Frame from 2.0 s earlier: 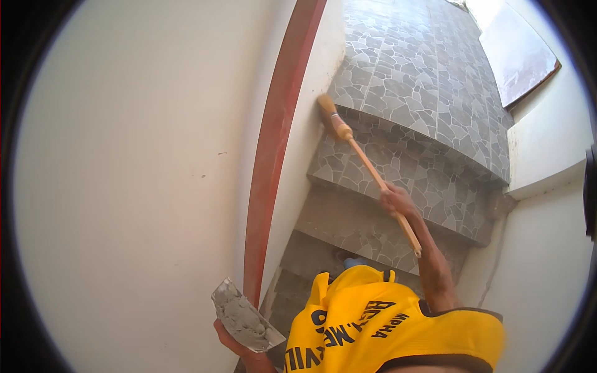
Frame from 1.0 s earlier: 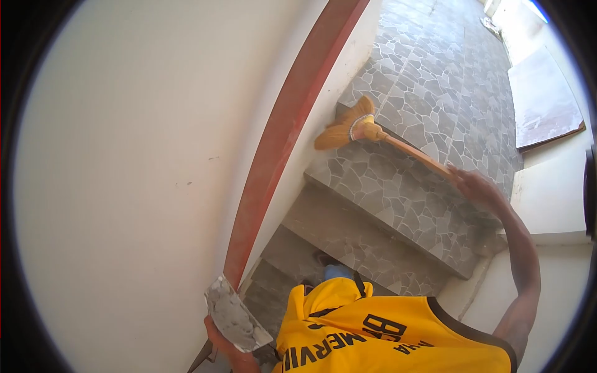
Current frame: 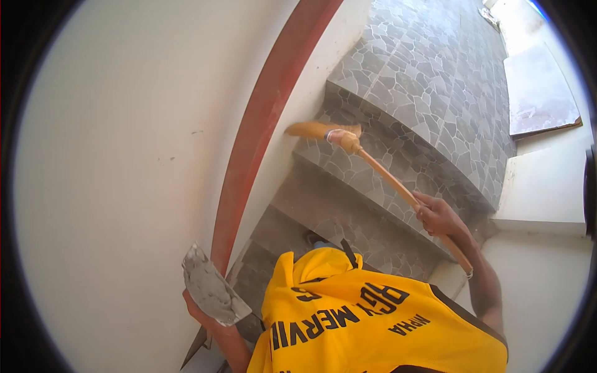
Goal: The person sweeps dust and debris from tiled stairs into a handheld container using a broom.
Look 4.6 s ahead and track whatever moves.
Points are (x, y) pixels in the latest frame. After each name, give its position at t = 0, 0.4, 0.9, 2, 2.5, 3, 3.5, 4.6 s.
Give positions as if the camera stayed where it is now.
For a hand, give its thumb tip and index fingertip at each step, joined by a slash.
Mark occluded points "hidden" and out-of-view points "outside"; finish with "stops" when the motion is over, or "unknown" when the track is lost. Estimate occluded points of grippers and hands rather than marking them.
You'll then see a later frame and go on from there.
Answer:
wooden-handled soft broom: (369, 160) (375, 165) (354, 158) (371, 164) (403, 209) (370, 213) (472, 239) (415, 194)
clear plastic container with gray dust: (212, 288) (211, 304) (208, 303) (223, 314) (225, 308) (220, 281) (221, 306) (226, 327)
left hand: (203, 285)/(195, 276) (206, 303)/(190, 293) (212, 306)/(191, 296) (218, 310)/(205, 301) (236, 312)/(209, 296) (215, 280)/(206, 269) (218, 308)/(205, 297) (228, 323)/(206, 316)
right hand: (420, 208)/(415, 195) (365, 186)/(367, 187) (380, 189)/(376, 186) (369, 199)/(371, 189) (407, 238)/(410, 231) (412, 254)/(409, 243) (457, 250)/(462, 250) (391, 211)/(391, 211)

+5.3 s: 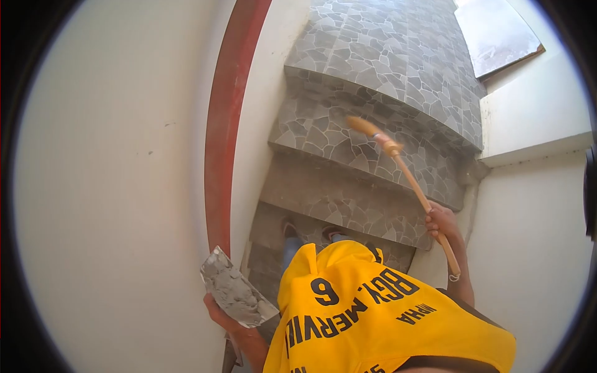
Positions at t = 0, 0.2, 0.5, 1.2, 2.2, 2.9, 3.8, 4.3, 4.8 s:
wooden-handled soft broom: (402, 166) (417, 159) (309, 133) (306, 128) (311, 119) (318, 130) (324, 122) (338, 143) (355, 176)
clear plastic container with gray dust: (235, 291) (213, 283) (206, 281) (210, 277) (212, 282) (212, 277) (216, 275) (234, 281) (256, 287)
left hand: (204, 288)/(212, 271) (183, 279)/(198, 263) (178, 274)/(192, 259) (182, 274)/(196, 255) (182, 275)/(197, 256) (184, 273)/(198, 255) (188, 275)/(202, 254) (207, 283)/(214, 264) (230, 292)/(238, 272)
right hand: (427, 207)/(423, 206) (402, 178)/(406, 178) (314, 157)/(315, 156) (309, 150)/(309, 152) (311, 147)/(311, 148) (326, 152)/(328, 151) (336, 143)/(336, 143) (358, 170)/(356, 166) (387, 202)/(379, 196)

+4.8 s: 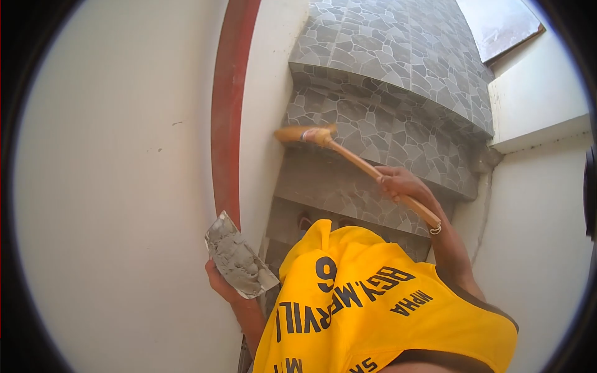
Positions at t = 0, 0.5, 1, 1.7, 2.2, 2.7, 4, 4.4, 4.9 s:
wooden-handled soft broom: (347, 155) (336, 195) (460, 245) (465, 239) (455, 233) (491, 201) (484, 267) (485, 254) (472, 258)
clear plastic container with gray dust: (238, 257) (278, 268) (385, 284) (433, 290) (420, 287) (454, 283) (454, 280) (455, 281) (462, 258)
left hand: (212, 259)/(223, 241) (238, 266)/(251, 250) (346, 284)/(343, 267) (410, 286)/(398, 276) (390, 283)/(389, 269) (423, 276)/(430, 261) (428, 264)/(436, 252) (428, 270)/(435, 256) (443, 247)/(443, 236)
right hand: (381, 180)/(374, 175) (360, 213)/(357, 212) (460, 267)/(458, 270) (464, 255)/(462, 256) (454, 248)/(452, 250) (494, 251)/(496, 238) (477, 287)/(472, 287) (483, 261)/(481, 262) (469, 287)/(468, 287)

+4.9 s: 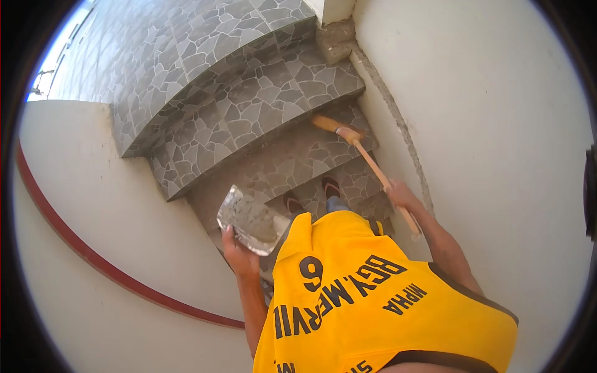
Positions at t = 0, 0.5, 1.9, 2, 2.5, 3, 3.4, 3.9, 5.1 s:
wooden-handled soft broom: (365, 155) (368, 169) (373, 149) (375, 147) (393, 139) (384, 128) (382, 130) (381, 137) (387, 173)
clear plastic container with gray dust: (251, 221) (291, 104) (295, 92) stops
left hand: (229, 225)/(236, 207) (284, 111)/(284, 108) (384, 174)/(382, 175) (385, 170)/(384, 169) (406, 158)/(396, 154) (396, 148)/(387, 145) (395, 149)/(381, 145) (389, 153)/(378, 147) (396, 198)/(386, 189)
right hand: (386, 186)/(389, 184) (385, 211)/(388, 214) (405, 206)/(400, 196) (410, 196)/(404, 187) (433, 178)/(424, 175) (420, 168)/(410, 164) (416, 167)/(407, 164) (409, 172)/(401, 168) (404, 225)/(398, 220)

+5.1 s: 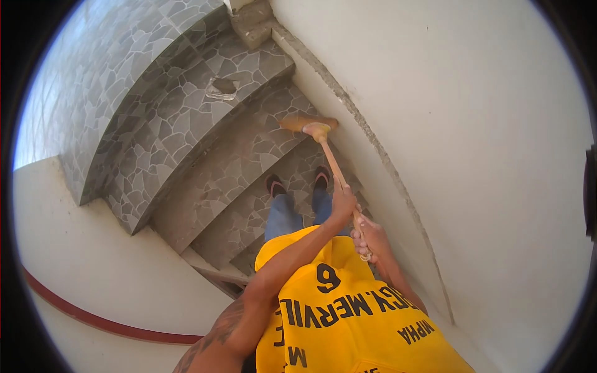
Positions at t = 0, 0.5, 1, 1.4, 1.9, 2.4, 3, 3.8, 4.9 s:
wooden-handled soft broom: (330, 159) (302, 183) (288, 154) (227, 235) (272, 157) (208, 222) (212, 183) (206, 208) (278, 161)
left hand: (347, 185)/(335, 176) (304, 201)/(305, 197) (279, 205)/(278, 185) (259, 259)/(254, 252) (264, 214)/(267, 209) (250, 243)/(250, 236) (228, 218)/(229, 211) (227, 235)/(229, 231) (136, 347)/(130, 347)
right hand: (360, 219)/(353, 212) (301, 212)/(292, 227) (290, 163)/(291, 164) (238, 241)/(239, 242) (272, 168)/(273, 167) (230, 225)/(233, 225) (225, 189)/(229, 190) (227, 218)/(231, 215) (290, 164)/(294, 165)

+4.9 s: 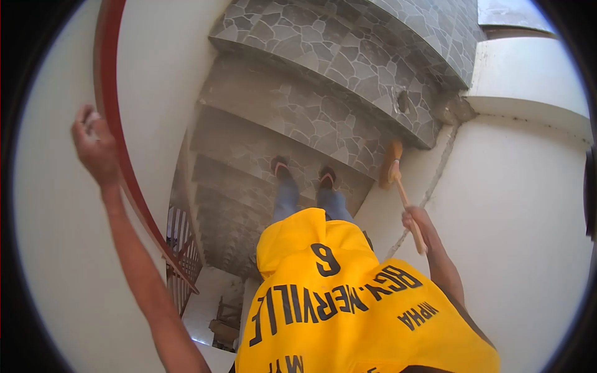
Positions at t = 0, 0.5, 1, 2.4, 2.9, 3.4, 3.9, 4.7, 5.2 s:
wooden-handled soft broom: (403, 194) (260, 158) (363, 143) (240, 81) (206, 76) (179, 76) (186, 85) (212, 76) (180, 76)
left hand: (96, 116)/(87, 104) (113, 63)/(97, 50) (113, 64)/(94, 54) (112, 66)/(93, 53) (107, 67)/(89, 53) (102, 65)/(84, 52) (100, 68)/(83, 55) (101, 65)/(87, 52) (152, 111)/(159, 122)
right hand: (406, 205)/(407, 209) (285, 183)/(280, 177) (354, 153)/(355, 154) (225, 110)/(229, 107) (201, 97)/(206, 98) (193, 83)/(194, 85) (202, 92)/(202, 96) (209, 100)/(214, 98) (181, 102)/(180, 105)

